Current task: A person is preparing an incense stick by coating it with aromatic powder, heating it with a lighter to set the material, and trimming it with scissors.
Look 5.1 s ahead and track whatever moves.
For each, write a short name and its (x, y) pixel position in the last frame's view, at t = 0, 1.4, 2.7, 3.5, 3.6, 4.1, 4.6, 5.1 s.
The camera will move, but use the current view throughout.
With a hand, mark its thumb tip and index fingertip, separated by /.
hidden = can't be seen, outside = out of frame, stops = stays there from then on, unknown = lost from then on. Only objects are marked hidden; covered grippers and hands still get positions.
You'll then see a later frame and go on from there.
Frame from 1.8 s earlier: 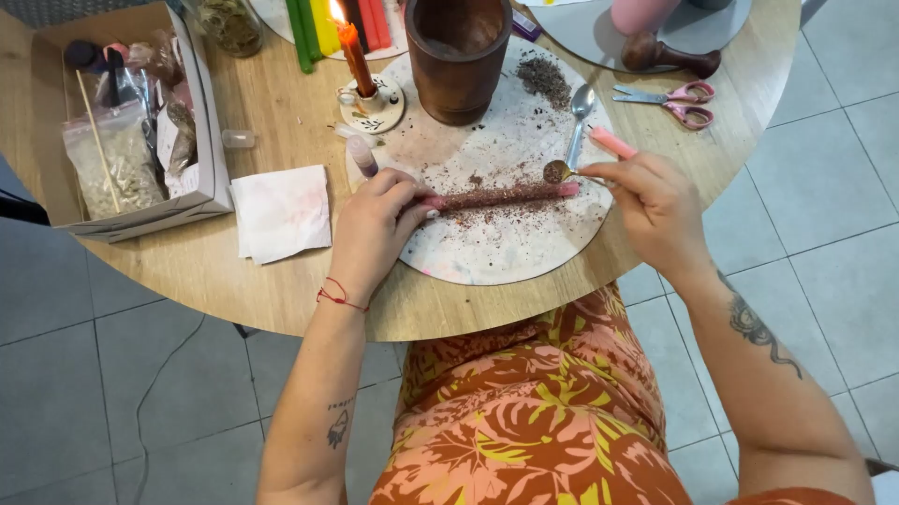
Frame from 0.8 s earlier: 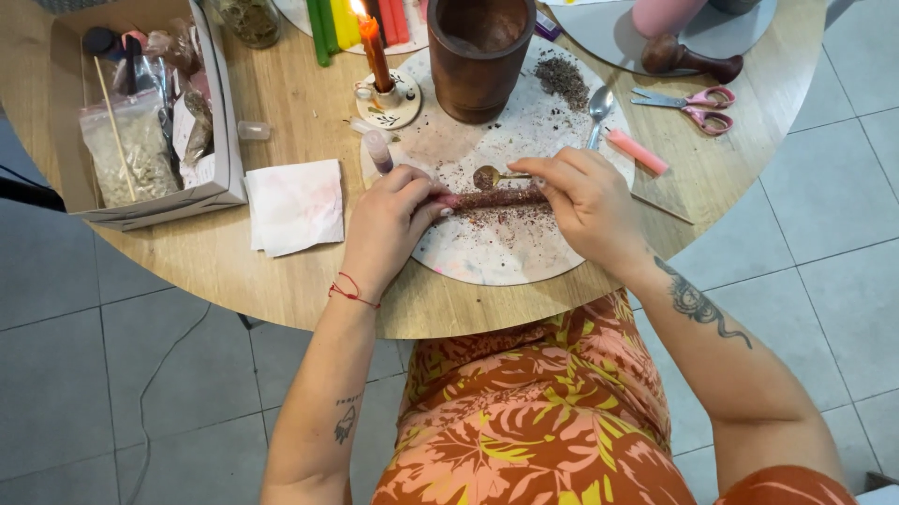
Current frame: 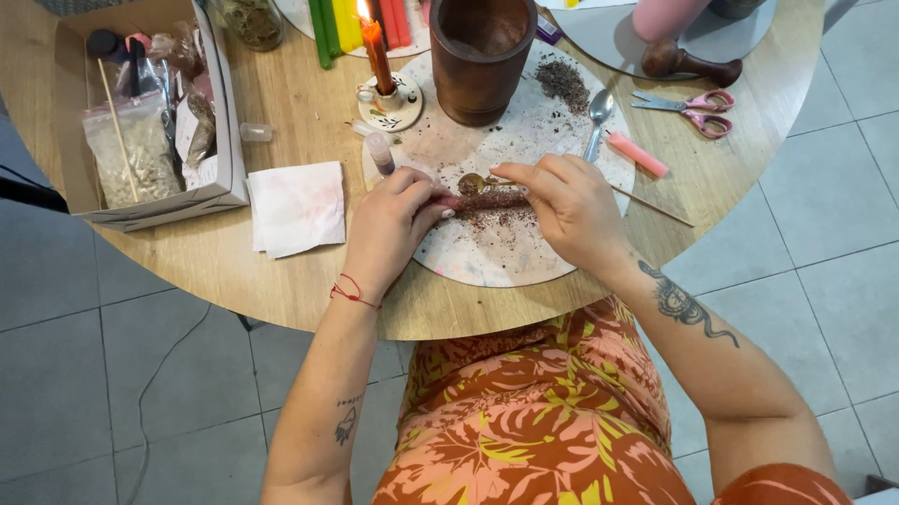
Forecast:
small pink candle: (636, 154) (636, 154) (566, 105) (559, 107) (557, 110) (554, 111) (544, 112) (545, 118)
pink-handled scissors: (687, 109) hidden (689, 127) (612, 124) (600, 132) (595, 135) (639, 118) (622, 122)
gold spoon with white handle: (492, 182) (506, 24) stops
long pink stick coated in herb powder: (503, 201) (516, 200) (531, 200) stops
left hand: (451, 208)/(448, 198) (449, 210)/(446, 197) (573, 103)/(577, 100) (564, 103)/(574, 88) (561, 105)/(567, 90) (560, 104)/(574, 90) (547, 116)/(557, 98) (530, 139)/(558, 99)
right hand: (529, 183)/(499, 173) (618, 74)/(636, 80) (727, 135)/(709, 126) (628, 149)/(626, 112) (613, 163)/(613, 121) (610, 158)/(601, 126) (664, 143)/(655, 114) (641, 154)/(644, 113)

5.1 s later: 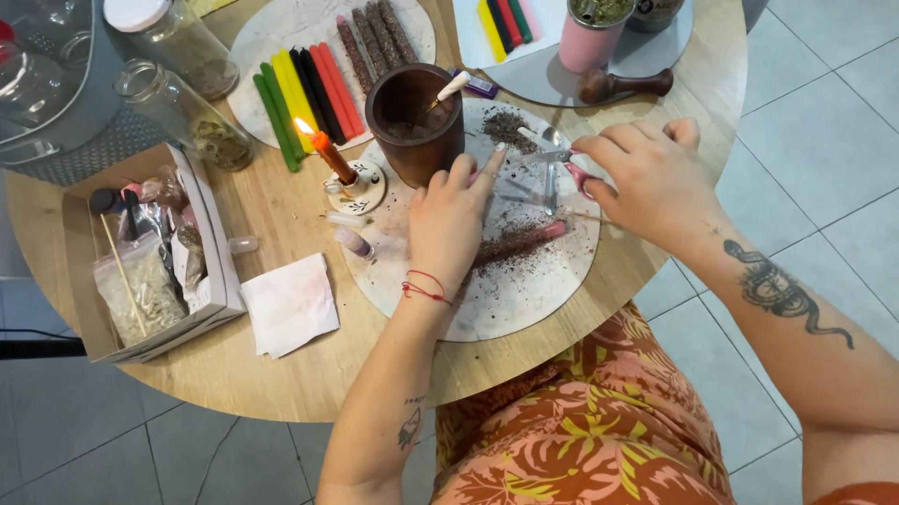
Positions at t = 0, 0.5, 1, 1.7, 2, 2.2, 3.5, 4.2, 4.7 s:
small pink candle: (488, 177) (491, 181) (433, 91) (353, 120) (355, 117) (356, 120) (576, 217) (570, 216) (569, 216)
pink-handled scissors: (565, 159) (611, 160) stops
left hand: (484, 194)/(498, 154) (493, 187)/(496, 178) (461, 212)/(456, 217) (474, 219)/(449, 243) (474, 221)/(447, 245) (472, 218)/(444, 245) (421, 279)/(415, 267) stops
right hand: (593, 182)/(582, 146) (641, 165)/(617, 146) (431, 111)/(426, 86) (353, 129)/(346, 119) (356, 125)/(348, 120) (361, 137)/(357, 126) (583, 214)/(579, 213) (581, 205)/(572, 218) (579, 202)/(571, 216)

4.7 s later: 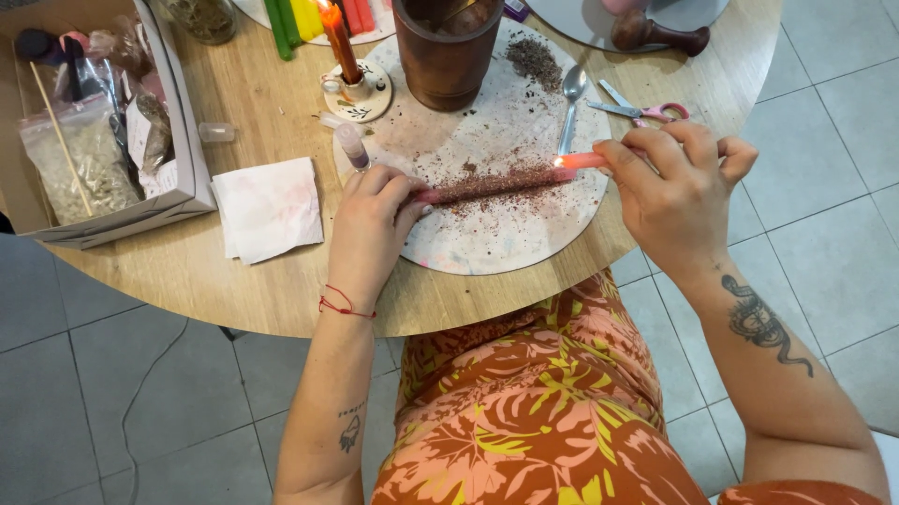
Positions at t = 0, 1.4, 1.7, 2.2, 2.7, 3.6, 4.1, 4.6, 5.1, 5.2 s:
right hand: (612, 141)/(602, 154) (608, 138)/(600, 149) (595, 140)/(598, 147) (600, 138)/(597, 148) (599, 136)/(596, 145) (600, 136)/(594, 141) (600, 136)/(594, 145) (611, 135)/(590, 146) (591, 138)/(589, 143) (594, 136)/(589, 145)

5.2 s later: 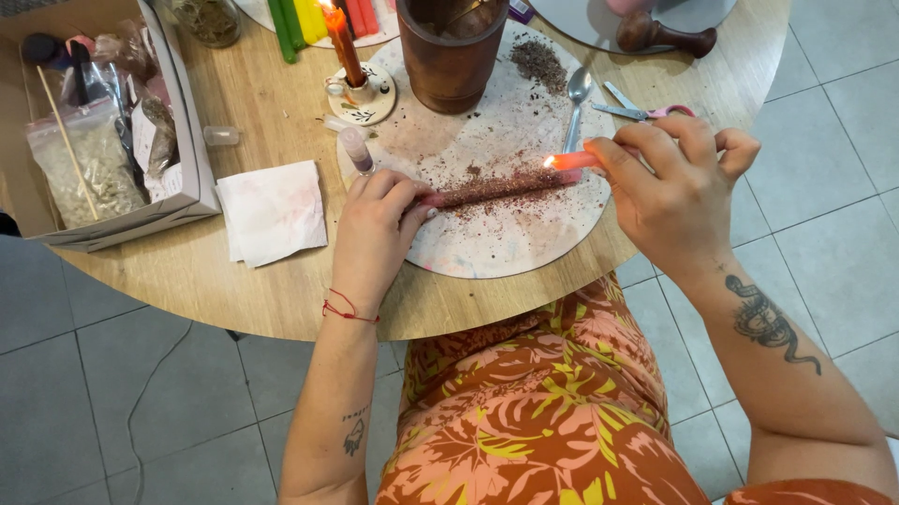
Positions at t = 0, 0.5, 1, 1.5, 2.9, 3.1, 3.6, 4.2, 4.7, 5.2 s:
small pink candle: (577, 160) (574, 160) (573, 160) (570, 161) (568, 160) (567, 160) (564, 160) stops

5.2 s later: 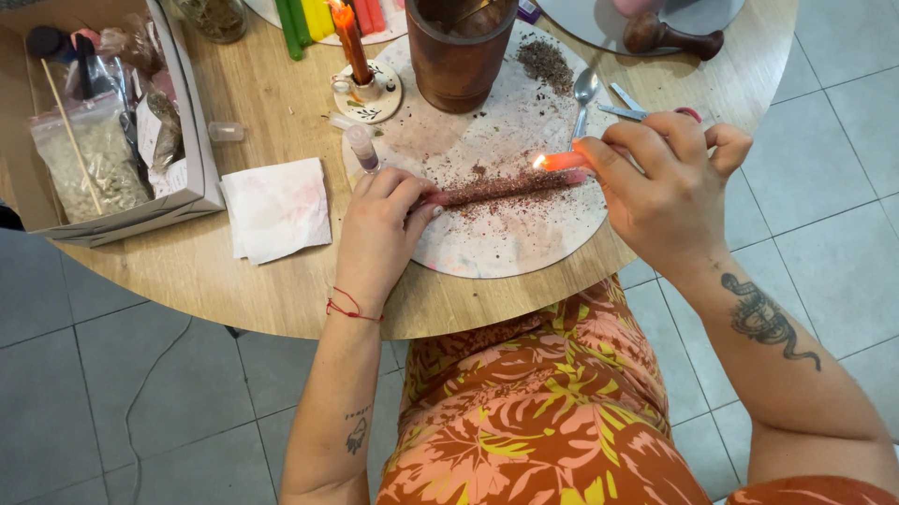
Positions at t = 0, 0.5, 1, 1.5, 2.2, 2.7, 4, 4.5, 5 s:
right hand: (600, 137)/(585, 151) (609, 134)/(587, 150) (603, 136)/(584, 150) (587, 135)/(580, 150) (586, 131)/(578, 149) (579, 134)/(575, 149) (582, 133)/(571, 147) (579, 135)/(568, 150) (568, 134)/(570, 148)

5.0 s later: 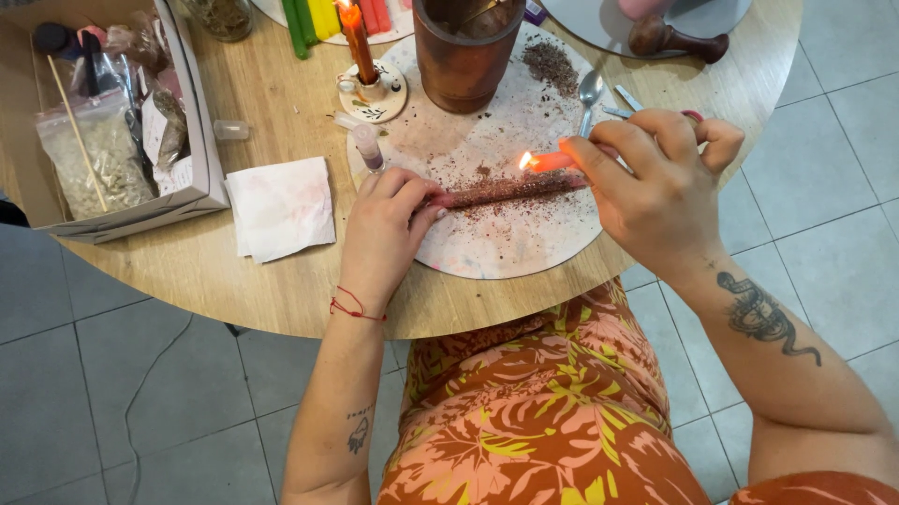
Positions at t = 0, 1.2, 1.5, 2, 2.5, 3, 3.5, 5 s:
small pink candle: (555, 161) (551, 162) (551, 162) (575, 154) (612, 145) (608, 149) (605, 159) (593, 149)
left hand: (440, 204)/(438, 194) (440, 205)/(438, 194) (441, 204)/(438, 194) (443, 207)/(440, 194) (443, 209)/(440, 198) (446, 206)/(441, 193) (444, 189)/(441, 182) (455, 205)/(428, 232)
right hand: (574, 135)/(575, 149) (579, 137)/(571, 150) (572, 139)/(570, 149) (583, 158)/(573, 146) (609, 165)/(612, 138) (585, 168)/(599, 142) (584, 165)/(601, 159) (571, 163)/(589, 153)

